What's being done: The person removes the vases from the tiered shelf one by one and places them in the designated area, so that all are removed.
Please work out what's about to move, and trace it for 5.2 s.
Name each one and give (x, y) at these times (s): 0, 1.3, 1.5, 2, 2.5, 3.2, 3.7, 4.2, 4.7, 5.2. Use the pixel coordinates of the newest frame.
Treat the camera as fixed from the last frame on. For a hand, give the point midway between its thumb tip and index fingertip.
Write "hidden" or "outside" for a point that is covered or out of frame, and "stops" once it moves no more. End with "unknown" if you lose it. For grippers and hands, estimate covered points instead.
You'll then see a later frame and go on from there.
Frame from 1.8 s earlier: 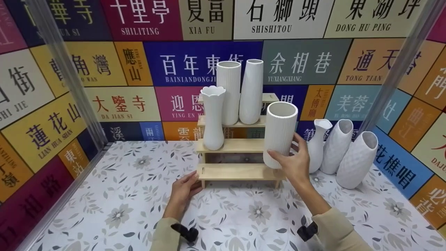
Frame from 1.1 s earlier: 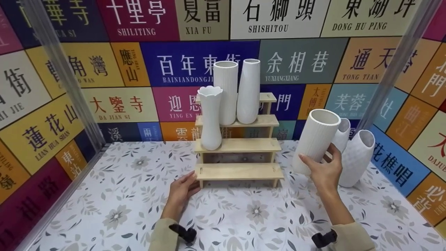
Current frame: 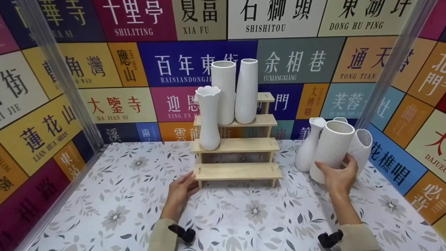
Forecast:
right hand: (336, 154) (336, 161) (337, 162) (337, 161) (337, 159) (342, 147) (313, 142) (275, 137) (247, 130) (232, 124)

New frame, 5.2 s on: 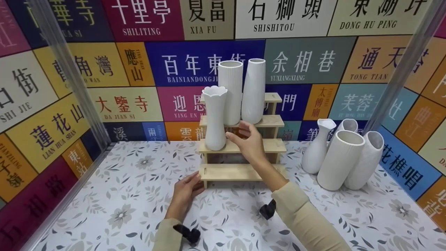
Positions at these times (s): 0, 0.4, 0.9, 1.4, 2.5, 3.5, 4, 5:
white vase with scalloped rim: (215, 119) (215, 119) (215, 119) (215, 118) (238, 125) (292, 143) (313, 144) (316, 158)
right hand: (238, 124) (230, 123) (224, 122) (220, 123) (239, 130) (294, 148) (314, 150) (318, 162)

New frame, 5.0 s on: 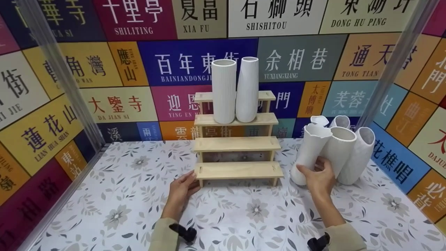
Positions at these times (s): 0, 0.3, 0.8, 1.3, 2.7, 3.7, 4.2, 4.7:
right hand: (312, 158) (311, 161) (311, 161) (312, 162) (315, 160) (315, 159) (318, 155) (311, 146)

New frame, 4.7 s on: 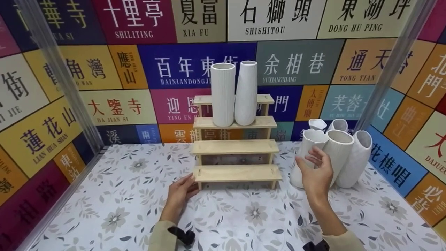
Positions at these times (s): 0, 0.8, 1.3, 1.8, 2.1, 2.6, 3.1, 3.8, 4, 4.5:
tall white tapered vase: (247, 93) (247, 93) (247, 93) (247, 93) (247, 93) (246, 93) (247, 93) (251, 97) (253, 99) (258, 115)
right hand: (310, 149) (271, 127) (261, 112) (257, 104) (255, 103) (252, 103) (251, 103) (255, 106) (257, 109) (263, 125)

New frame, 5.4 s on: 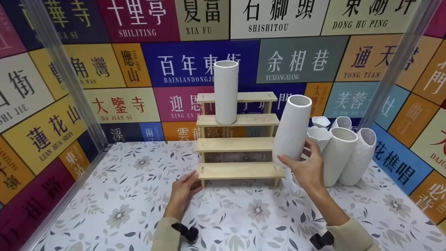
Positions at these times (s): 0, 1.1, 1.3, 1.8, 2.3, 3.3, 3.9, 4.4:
tall white tapered vase: (292, 131) (360, 150) (361, 153) (362, 161) (361, 167) (359, 171) stops
right hand: (295, 143) (356, 161) (360, 164) (363, 169) (363, 175) (362, 179) (367, 175) (367, 175)

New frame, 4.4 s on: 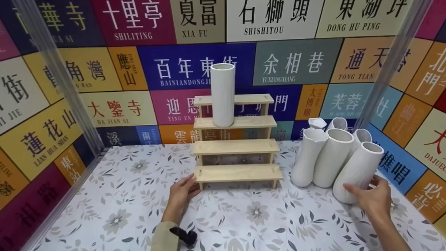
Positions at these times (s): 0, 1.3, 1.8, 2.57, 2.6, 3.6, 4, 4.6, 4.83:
right hand: (364, 175) (362, 155) (315, 149) (265, 121) (264, 120) (236, 102) (234, 103) (229, 105) (229, 105)

